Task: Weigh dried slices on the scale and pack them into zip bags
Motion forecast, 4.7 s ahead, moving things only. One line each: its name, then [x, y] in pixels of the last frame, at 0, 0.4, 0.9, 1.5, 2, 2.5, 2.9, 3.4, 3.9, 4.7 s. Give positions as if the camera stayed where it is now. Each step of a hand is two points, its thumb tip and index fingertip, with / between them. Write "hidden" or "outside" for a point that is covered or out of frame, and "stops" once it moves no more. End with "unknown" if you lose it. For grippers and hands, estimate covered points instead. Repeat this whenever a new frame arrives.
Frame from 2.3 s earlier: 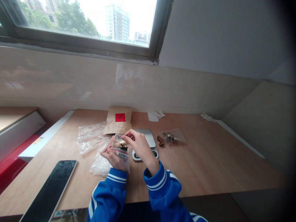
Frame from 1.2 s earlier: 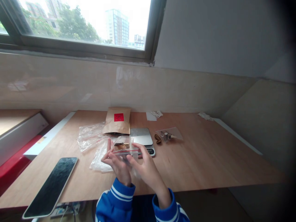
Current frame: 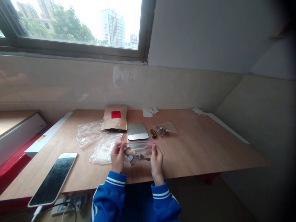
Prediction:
left hand: [125, 143]/[126, 144] [127, 147]/[128, 146] [124, 145]/[126, 145] [125, 147]/[125, 147] [128, 146]/[128, 145] [129, 147]/[129, 146] [129, 148]/[129, 147] [132, 150]/[132, 150] [130, 148]/[131, 148] [135, 151]/[134, 149]
right hand: [155, 145]/[147, 147] [158, 144]/[151, 141] [158, 145]/[150, 148] [157, 145]/[152, 144] [160, 144]/[156, 145] [157, 146]/[156, 145] [156, 147]/[155, 143] [154, 147]/[151, 145] [154, 147]/[152, 143] [150, 151]/[147, 146]

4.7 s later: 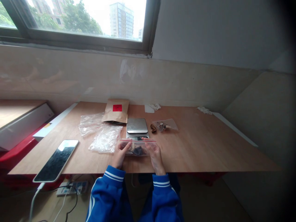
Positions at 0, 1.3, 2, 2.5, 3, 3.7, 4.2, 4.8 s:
clear zip bag of dried slices: [137, 148] [136, 150] [135, 151] [133, 150] [145, 152] [171, 133] [167, 131] [167, 131]
curled dark dried slice: [153, 128] [153, 128] [153, 128] [153, 128] [153, 128] [153, 128] [151, 127] [139, 121]
right hand: [146, 144]/[144, 139] [139, 145]/[139, 145] [137, 145]/[137, 145] [143, 143]/[136, 144] [168, 138]/[157, 145] [163, 130]/[165, 125] [150, 128]/[148, 127] [132, 130]/[131, 126]

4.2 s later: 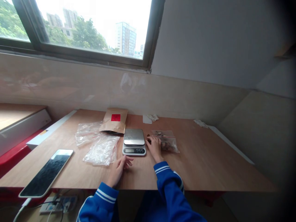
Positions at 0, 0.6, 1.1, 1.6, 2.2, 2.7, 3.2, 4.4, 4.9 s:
curled dark dried slice: [148, 139] [137, 133] stops
narrow brown dried slice: hidden hidden hidden hidden hidden [109, 133] [131, 140] [131, 137] [131, 137]
left hand: [126, 156]/[133, 160] [110, 137]/[112, 129] [105, 129]/[106, 126] [104, 129]/[104, 126] [104, 128]/[104, 126] [104, 129]/[103, 126] [102, 128]/[102, 124] [104, 130]/[105, 127] [103, 132]/[105, 129]
right hand: [148, 140]/[146, 139] [130, 142]/[129, 138] [108, 146]/[110, 135] [110, 140]/[108, 133] [108, 134]/[110, 132] [109, 137]/[106, 133] [130, 140]/[129, 138] unknown

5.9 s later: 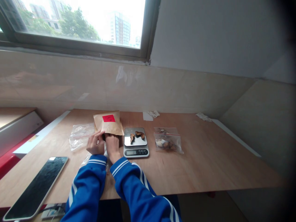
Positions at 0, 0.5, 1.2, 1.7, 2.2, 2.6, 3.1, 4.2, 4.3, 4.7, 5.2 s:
broad brown dried slice: hidden [109, 137] [138, 141] [138, 136] stops
small brown dried slice: hidden hidden hidden hidden hidden hidden [108, 142] [131, 146] [132, 144] [132, 133] [132, 133]
right hand: [108, 136]/[105, 134] [111, 140]/[110, 135] [136, 146]/[139, 143] [127, 146]/[125, 139] unknown

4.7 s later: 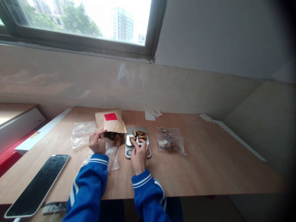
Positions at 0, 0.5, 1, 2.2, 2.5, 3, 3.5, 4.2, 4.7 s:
flat oval dried slice: hidden [117, 141] [123, 143] [138, 140] stops
tapered tan dried slice: hidden hidden hidden hidden hidden hidden [124, 145] [158, 145] hidden
right hand: [137, 148]/[132, 140] [115, 145]/[113, 140] [123, 148]/[121, 145] [109, 146]/[109, 137] [108, 143]/[108, 139] [109, 144]/[109, 140] [129, 151]/[127, 147] [160, 147]/[158, 144] [143, 146]/[141, 144]

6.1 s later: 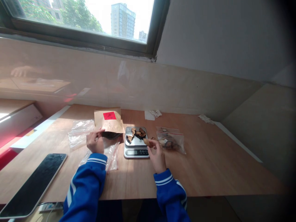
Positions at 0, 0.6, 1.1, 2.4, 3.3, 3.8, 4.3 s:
flat oval dried slice: [154, 141] [154, 141] [154, 141] [140, 141] stops
tapered tan dried slice: [148, 142] [154, 149] [160, 154] stops
right hand: [150, 147]/[149, 141] [152, 147]/[150, 142] [115, 142]/[108, 144] [142, 147]/[136, 140] [132, 157]/[122, 154] [105, 138]/[102, 138] [106, 133]/[103, 132]

